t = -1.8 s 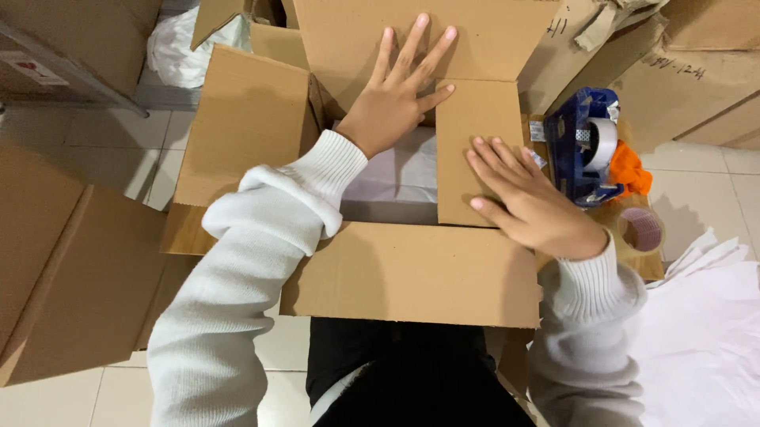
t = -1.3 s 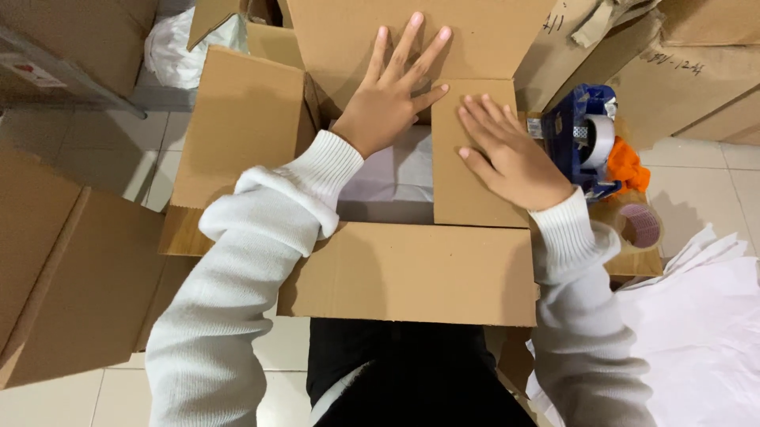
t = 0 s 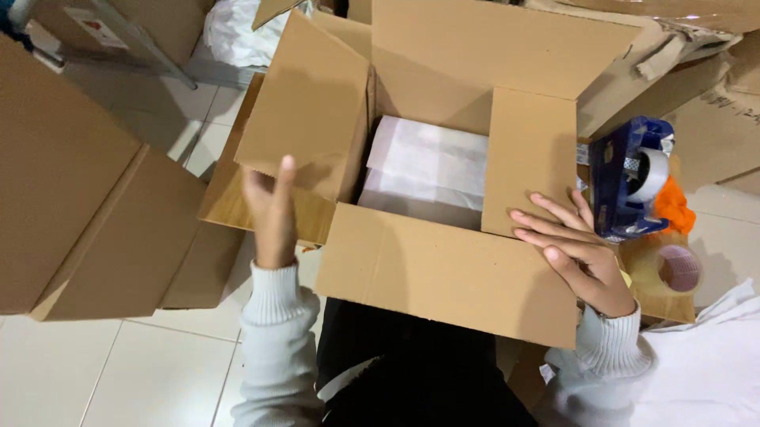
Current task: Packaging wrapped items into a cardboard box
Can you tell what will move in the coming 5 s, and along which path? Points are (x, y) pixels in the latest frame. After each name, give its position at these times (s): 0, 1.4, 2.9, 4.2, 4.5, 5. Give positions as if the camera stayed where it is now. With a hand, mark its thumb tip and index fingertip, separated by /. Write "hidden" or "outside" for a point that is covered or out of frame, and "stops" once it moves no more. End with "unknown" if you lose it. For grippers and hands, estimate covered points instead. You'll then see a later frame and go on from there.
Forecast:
brown cardboard box with open flaps: (439, 184) (453, 183) (462, 180) stops
left hand: (286, 160)/(255, 129) (361, 163)/(331, 93) unknown

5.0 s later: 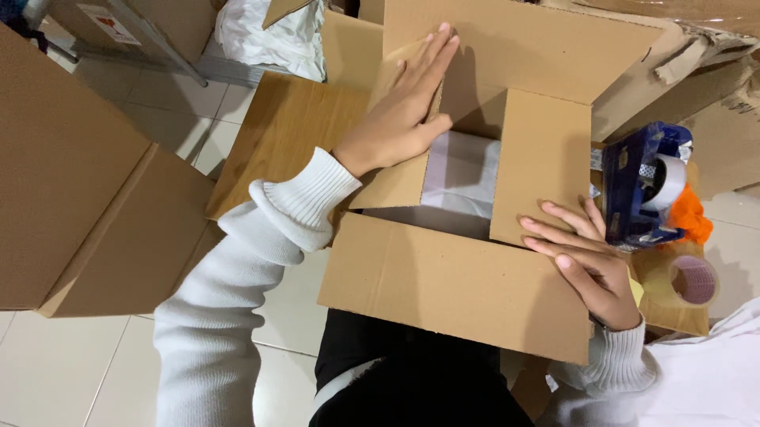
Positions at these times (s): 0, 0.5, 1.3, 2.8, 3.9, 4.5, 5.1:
brown cardboard box with open flaps: (467, 190) (468, 189) (467, 188) (476, 180) (478, 140) stops
left hand: (443, 118)/(457, 38) (454, 139)/(467, 66) (458, 159)/(463, 95) (369, 236)/(373, 208) (366, 177)/(320, 153) (370, 171)/(373, 160) (492, 211)/(511, 175)
right hand: (560, 257)/(525, 242) (558, 255)/(523, 241) (556, 255)/(522, 240) (566, 314)/(529, 241) (587, 211)/(615, 184) (561, 211)/(631, 179) (557, 208)/(620, 156)

